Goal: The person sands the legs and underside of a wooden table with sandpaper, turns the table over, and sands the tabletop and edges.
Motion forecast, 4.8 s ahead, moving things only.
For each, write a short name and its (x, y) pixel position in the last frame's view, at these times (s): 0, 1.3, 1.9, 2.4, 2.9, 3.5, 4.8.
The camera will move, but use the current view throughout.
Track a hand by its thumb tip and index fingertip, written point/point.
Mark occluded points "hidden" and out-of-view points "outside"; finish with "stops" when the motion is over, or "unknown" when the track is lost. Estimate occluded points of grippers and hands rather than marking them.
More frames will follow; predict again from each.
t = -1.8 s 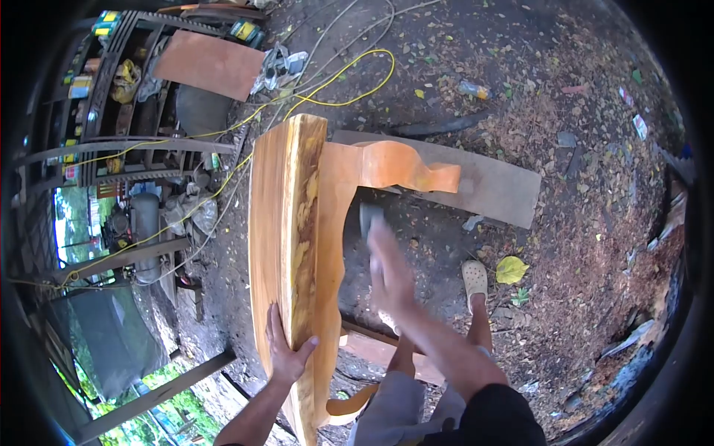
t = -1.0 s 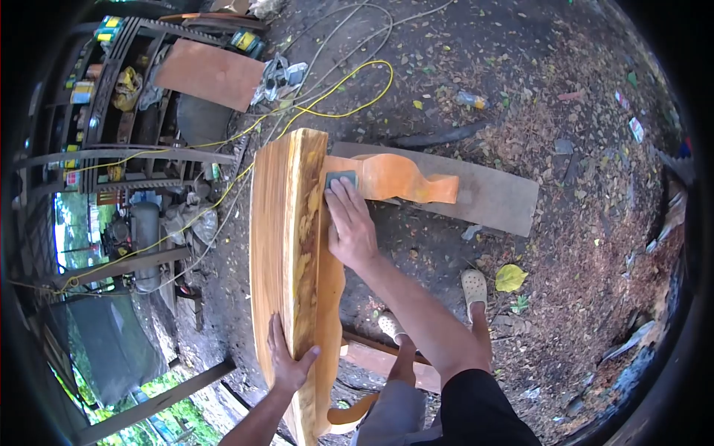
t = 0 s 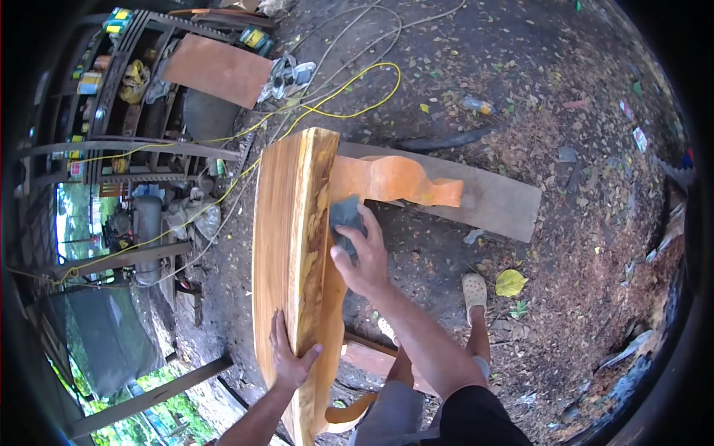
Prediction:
gray folded sandpaper: (347, 220) (371, 221) (343, 248) (364, 201) (357, 206) (363, 189) (357, 243)
right hand: (340, 242)/(344, 230) (361, 207)/(377, 220) (327, 246)/(350, 250) (351, 189)/(366, 198) (352, 189)/(366, 193) (355, 178)/(371, 184) (350, 227)/(358, 236)

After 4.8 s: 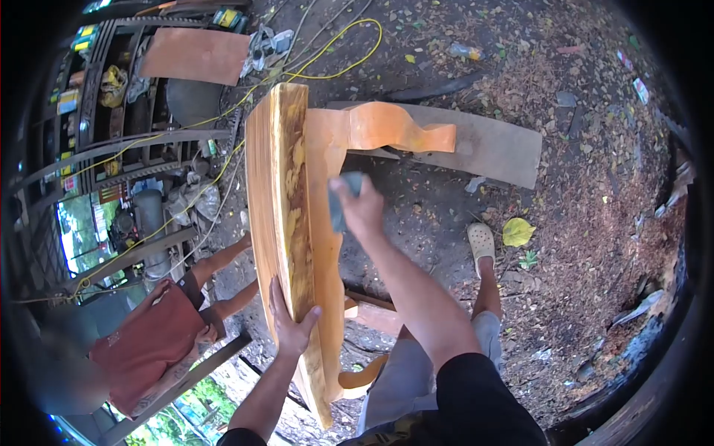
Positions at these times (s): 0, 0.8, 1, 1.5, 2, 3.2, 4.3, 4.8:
gray folded sandpaper: (344, 196) (332, 189) (337, 184) (312, 192) (303, 178) (309, 303) (304, 206) (316, 317)
left hand: (320, 311)/(273, 279) (309, 315)/(268, 284) (310, 346)/(273, 311) (305, 342)/(272, 308) (302, 339)/(270, 305) (288, 336)/(265, 303) (297, 341)/(272, 306) (296, 339)/(272, 306)
right hand: (333, 180)/(344, 190) (326, 200)/(325, 178) (333, 193)/(323, 163) (318, 203)/(296, 174) (294, 206)/(288, 175) (305, 330)/(302, 308) (297, 239)/(295, 207) (312, 341)/(311, 317)

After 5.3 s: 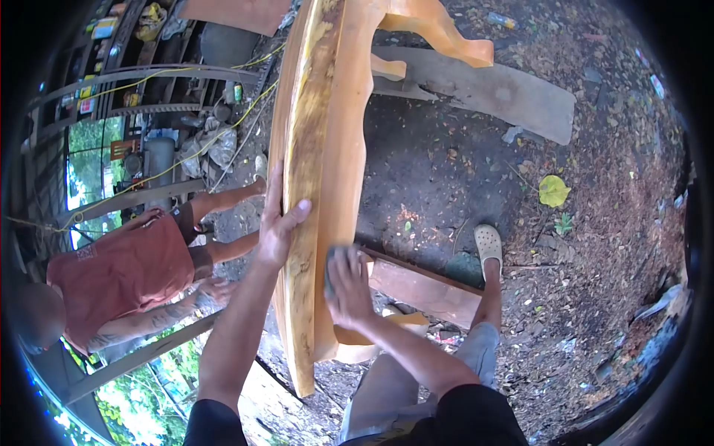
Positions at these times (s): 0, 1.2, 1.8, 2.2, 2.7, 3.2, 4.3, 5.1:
gray folded sandpaper: (337, 261) (333, 237) (325, 282) (325, 364) (327, 290) (344, 352) (346, 264) (340, 328)
left hand: (307, 204)/(282, 165) (304, 200)/(286, 165) (301, 202)/(292, 167) (309, 217)/(298, 169) (302, 201)/(291, 168) (301, 201)/(282, 166) (297, 201)/(280, 168) (313, 206)/(293, 170)
right hand: (326, 286)/(332, 255) (329, 269)/(332, 234) (315, 322)/(310, 292) (331, 392)/(322, 375) (317, 325)/(311, 303) (360, 375)/(345, 366) (340, 268)/(343, 252) (335, 336)/(339, 316)

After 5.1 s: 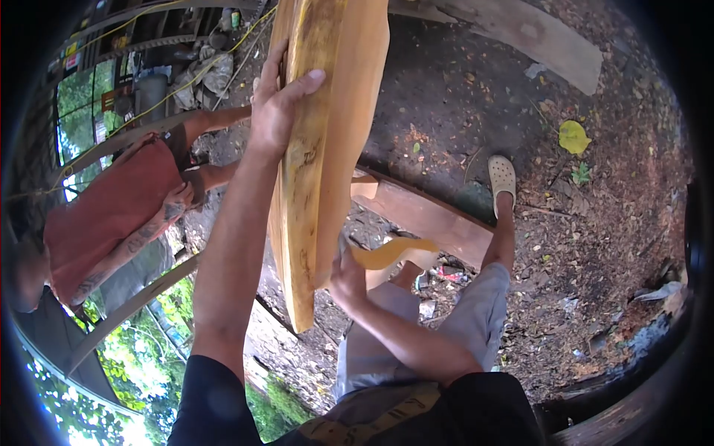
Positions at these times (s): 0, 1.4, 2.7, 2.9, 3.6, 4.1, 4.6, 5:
gray folded sandpaper: (343, 245) (364, 257) (358, 259) (356, 246) (362, 248) (358, 258) (386, 252) (370, 250)
left hand: (320, 74)/(296, 43) (337, 75)/(307, 44) (353, 76)/(320, 34) (351, 77)/(323, 32) (344, 75)/(315, 36) (343, 74)/(313, 34) (339, 76)/(311, 35) (336, 75)/(306, 36)
right hand: (336, 254)/(341, 232) (376, 283)/(367, 260) (367, 286)/(355, 257) (355, 268)/(339, 248) (364, 266)/(352, 246) (364, 285)/(354, 259) (384, 274)/(374, 251) (371, 266)/(360, 248)

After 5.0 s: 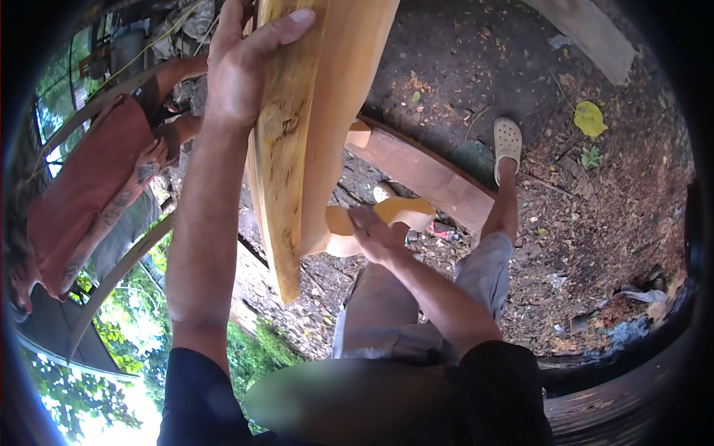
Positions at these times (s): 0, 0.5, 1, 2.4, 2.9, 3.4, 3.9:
gray folded sandpaper: (359, 213) (375, 223) (341, 219) (396, 198) (373, 210) (415, 203) (425, 203)
right hand: (359, 231)/(348, 209) (376, 245)/(364, 220) (347, 249)/(337, 220) (387, 214)/(384, 205) (377, 227)/(371, 215) (407, 218)/(404, 200) (414, 216)/(409, 204)

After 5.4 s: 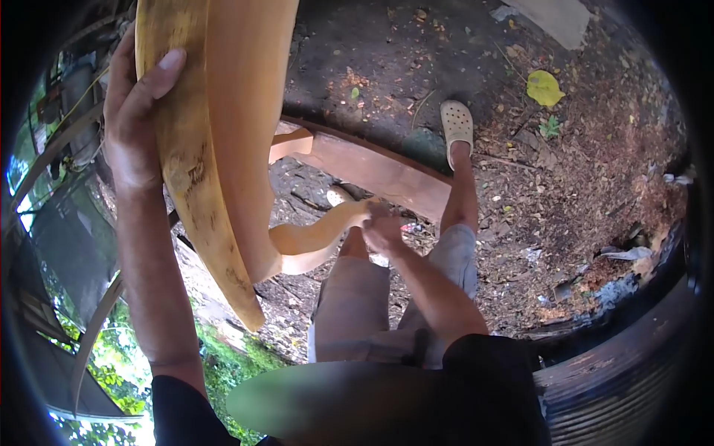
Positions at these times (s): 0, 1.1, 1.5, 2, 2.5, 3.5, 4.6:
gray folded sandpaper: (377, 209) (360, 204) (351, 209) (356, 205) (329, 225) (312, 232) (296, 238)
left hand: (171, 50)/(163, 24) (171, 50)/(159, 24) (173, 52)/(161, 23) (180, 52)/(164, 19) (177, 52)/(163, 21) (192, 51)/(171, 17) (180, 53)/(166, 19)
right hand: (367, 220)/(369, 204) (355, 218)/(352, 201) (355, 222)/(351, 203) (349, 219)/(348, 201) (330, 246)/(325, 222) (319, 250)/(309, 230) (306, 260)/(292, 239)

